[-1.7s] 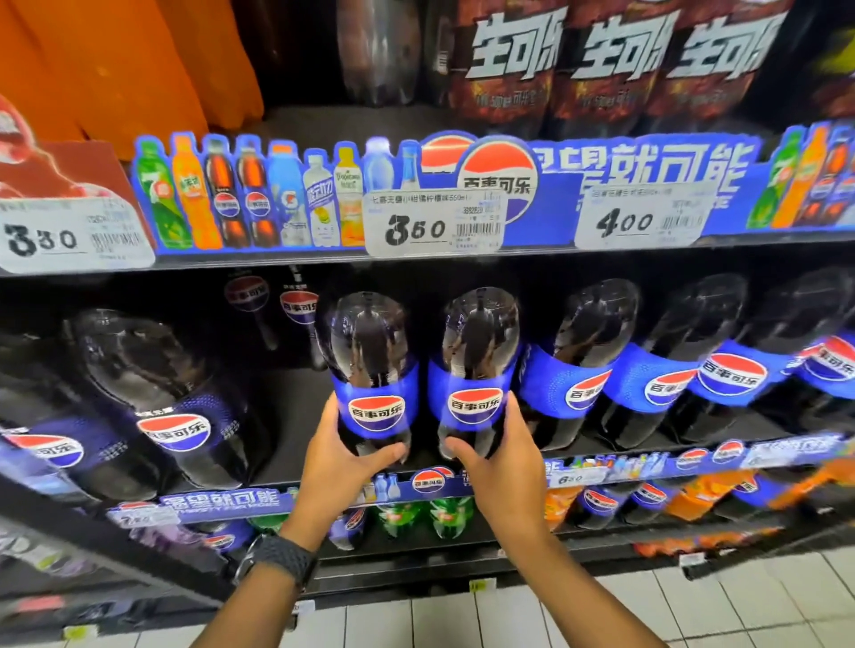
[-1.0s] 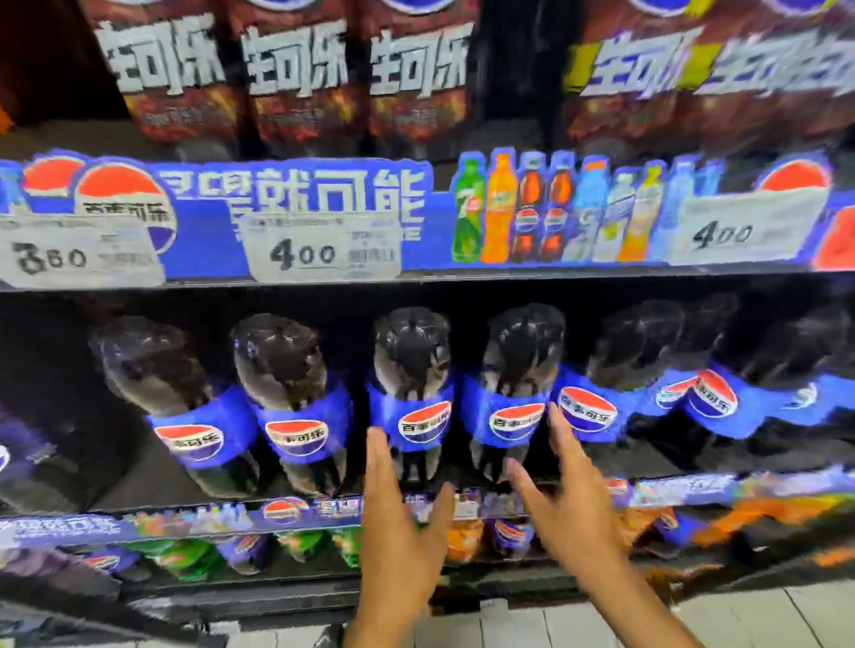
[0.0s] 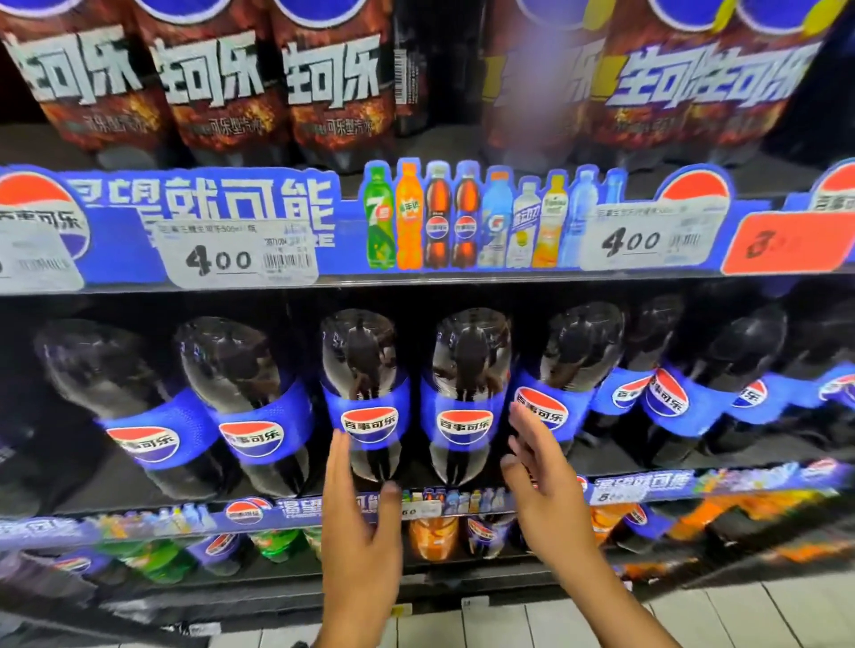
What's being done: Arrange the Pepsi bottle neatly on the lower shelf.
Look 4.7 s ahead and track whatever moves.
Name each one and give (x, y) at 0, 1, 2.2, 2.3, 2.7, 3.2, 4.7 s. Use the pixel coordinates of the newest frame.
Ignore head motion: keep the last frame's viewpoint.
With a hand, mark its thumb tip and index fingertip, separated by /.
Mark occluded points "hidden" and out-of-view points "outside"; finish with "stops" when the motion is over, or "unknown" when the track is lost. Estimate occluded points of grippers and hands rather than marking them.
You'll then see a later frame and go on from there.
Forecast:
Pepsi bottle: (632, 374) (632, 374) (609, 390) (607, 391) (610, 390) (614, 397) (559, 378)
Pepsi bottle: (705, 383) (705, 383) (730, 390) (732, 390) (744, 386) (756, 389) outside
Pepsi bottle: (772, 381) (772, 381) (772, 381) (772, 381) (772, 381) (772, 381) (813, 378)
left hand: (394, 482)/(352, 427) (654, 317)/(602, 283) unknown
right hand: (504, 457)/(511, 405) (727, 307)/(739, 313) unknown

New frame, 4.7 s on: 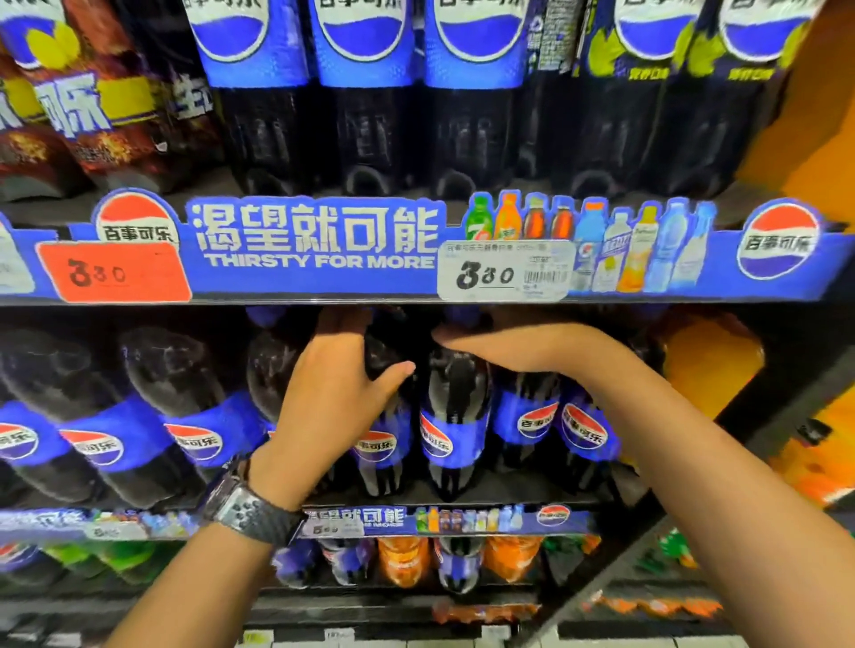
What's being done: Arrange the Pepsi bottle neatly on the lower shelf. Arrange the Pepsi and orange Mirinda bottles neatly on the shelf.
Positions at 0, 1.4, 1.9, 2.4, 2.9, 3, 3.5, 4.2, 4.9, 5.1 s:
Pepsi bottle: (456, 414) (481, 438) (481, 438) (481, 438) (481, 438) (481, 438) (481, 438) hidden hidden hidden
Pepsi bottle: (588, 425) (595, 417) (604, 416) (601, 418) (598, 421) (598, 421) (598, 421) hidden hidden hidden
orange Mirinda bottle: (512, 554) (512, 554) (512, 554) (512, 554) (512, 554) (512, 554) (512, 554) (523, 501) (524, 503) (526, 509)
large Pepsi bottle: (458, 561) (458, 561) (458, 561) (458, 561) (458, 561) (458, 561) (458, 561) (457, 520) stops
left hand: (413, 361)/(377, 296) (578, 300)/(562, 267) (584, 304)/(568, 269) (576, 306)/(545, 256) (561, 362)/(541, 317) (547, 407)/(543, 366) (465, 621)/(462, 605) (470, 590)/(433, 558) (481, 586)/(449, 557) (470, 582)/(439, 557)
right hand: (432, 332)/(437, 316) (599, 338)/(630, 360) (598, 319)/(622, 335) (619, 316)/(627, 353) (603, 336)/(634, 352) (601, 368)/(629, 344) (536, 601)/(531, 589) (485, 568)/(538, 539) (496, 567)/(543, 535) (503, 570)/(540, 540)

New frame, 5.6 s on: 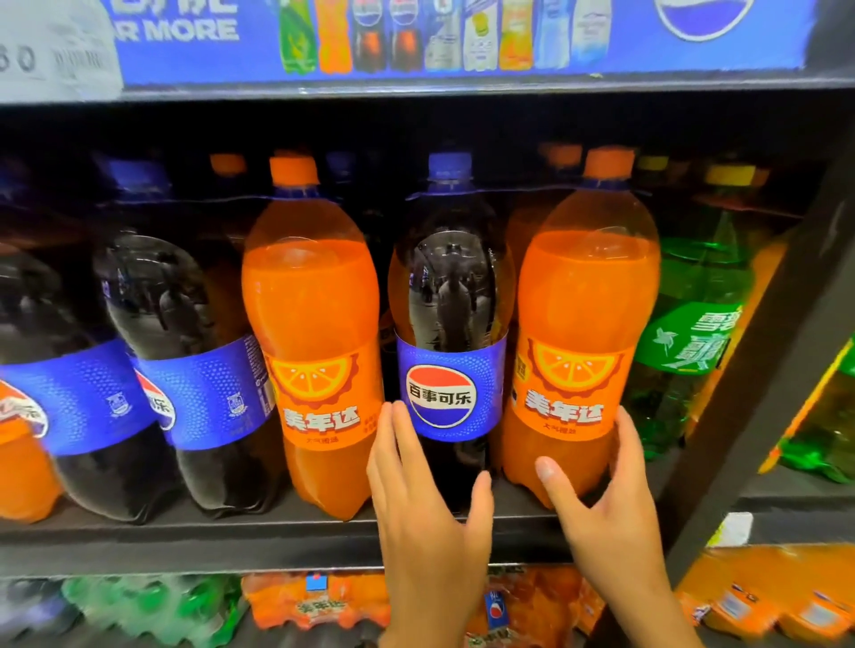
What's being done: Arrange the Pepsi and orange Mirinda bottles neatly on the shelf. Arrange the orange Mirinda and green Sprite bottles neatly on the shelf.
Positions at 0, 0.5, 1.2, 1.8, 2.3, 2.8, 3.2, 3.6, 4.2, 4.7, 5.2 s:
orange Mirinda bottle: (580, 331) (569, 332) (463, 409) hidden hidden hidden hidden hidden hidden hidden hidden
large Pepsi bottle: (184, 354) (184, 354) (191, 347) (177, 348) (201, 341) (189, 361) (189, 361) (189, 361) (189, 361) (189, 361) hidden
large Pepsi bottle: (60, 381) (60, 381) (60, 381) (69, 351) (69, 354) (62, 362) (62, 362) (62, 362) (62, 362) (62, 362) hidden
orange Mirinda bottle: (20, 454) (20, 454) (20, 454) (20, 454) (20, 454) (64, 339) (134, 344) (157, 343) (144, 342) (23, 343) (5, 393)
left hand: (489, 477)/(408, 403) (406, 492)/(351, 432) (224, 471)/(153, 412) (102, 480)/(13, 426) (134, 475)/(14, 427) outside outside outside outside outside outside
right hand: (531, 464)/(606, 401) (510, 464)/(598, 402) (205, 483)/(231, 417) (130, 482)/(252, 399) (180, 474)/(261, 404) (183, 467)/(260, 398) outside/(9, 423) outside/(23, 431) outside/(23, 429) outside outside

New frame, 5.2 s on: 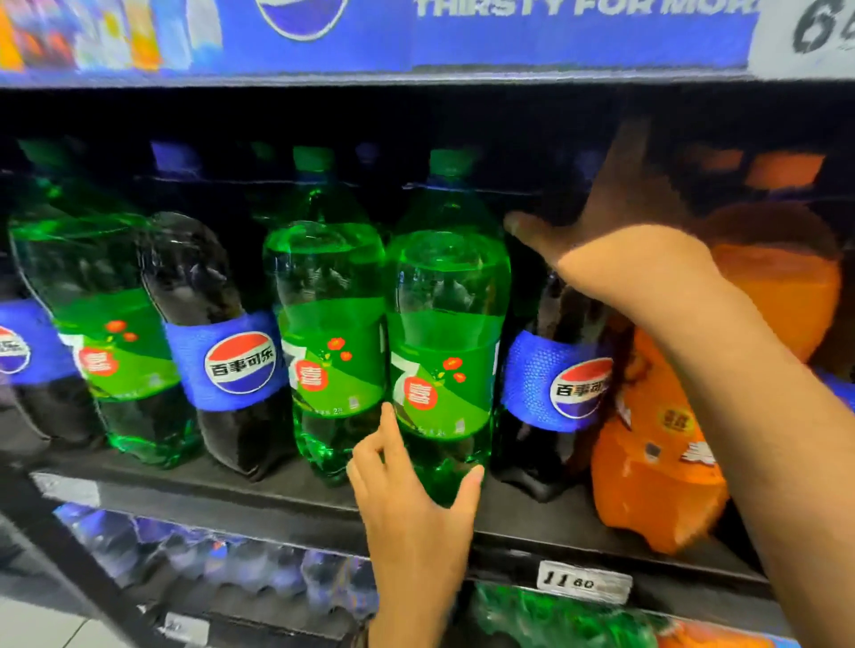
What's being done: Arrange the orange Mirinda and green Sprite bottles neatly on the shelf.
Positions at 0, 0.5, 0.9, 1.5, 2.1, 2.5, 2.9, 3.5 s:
large Pepsi bottle: (564, 354) (563, 359) (536, 360) (536, 360) (536, 360) hidden hidden hidden
green 7UP bottle: (446, 334) (443, 338) (423, 342) (443, 335) (416, 368) (416, 368) (416, 368) hidden
large Pepsi bottle: (216, 334) (216, 334) (216, 334) (216, 334) (226, 319) (223, 316) (229, 317) (213, 315)
green 7UP bottle: (100, 321) (100, 321) (100, 321) (100, 321) (100, 321) (100, 321) (124, 307) (106, 310)
large Pepsi bottle: (24, 334) (24, 334) (24, 334) (24, 334) (24, 334) (24, 334) (24, 334) (29, 300)
left hand: (481, 474)/(387, 404) (485, 473)/(391, 402) (338, 441)/(268, 393) (330, 430)/(249, 386) (263, 436)/(180, 377) (195, 424)/(134, 378) (173, 425)/(82, 381) (103, 401)/outside
right hand: (507, 214)/(631, 104) (521, 212)/(623, 117) (438, 342)/(532, 271) (393, 445)/(484, 379) (312, 469)/(361, 394) (306, 458)/(355, 402) (212, 440)/(246, 374) (135, 443)/(163, 374)

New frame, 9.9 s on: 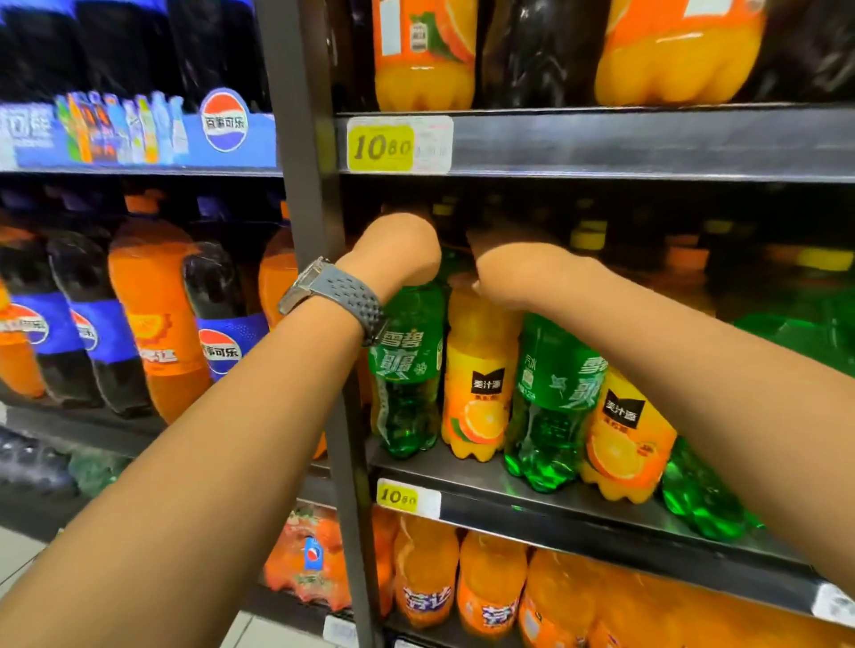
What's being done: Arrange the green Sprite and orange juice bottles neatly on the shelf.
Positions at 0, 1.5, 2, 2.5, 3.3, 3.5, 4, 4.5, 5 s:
green Sprite bottle: (407, 354) (442, 345) (442, 345) (442, 345) hidden hidden hidden hidden hidden
orange juice bottle: (480, 363) (586, 351) (586, 351) (586, 351) hidden hidden hidden hidden hidden
green Sprite bottle: (557, 374) (571, 364) (597, 336) (597, 336) (597, 336) (597, 336) (597, 336) (597, 336) hidden
orange juice bottle: (639, 401) (658, 382) (669, 376) stops
green Sprite bottle: (721, 454) (756, 405) (769, 400) (763, 395) (782, 391) stops
left hand: (411, 252)/(406, 257) (619, 329)/(592, 250) outside/(820, 256) outside/(848, 245) outside outside outside outside outside
right hand: (451, 279)/(471, 243) (653, 317)/(679, 261) outside outside outside outside outside outside outside

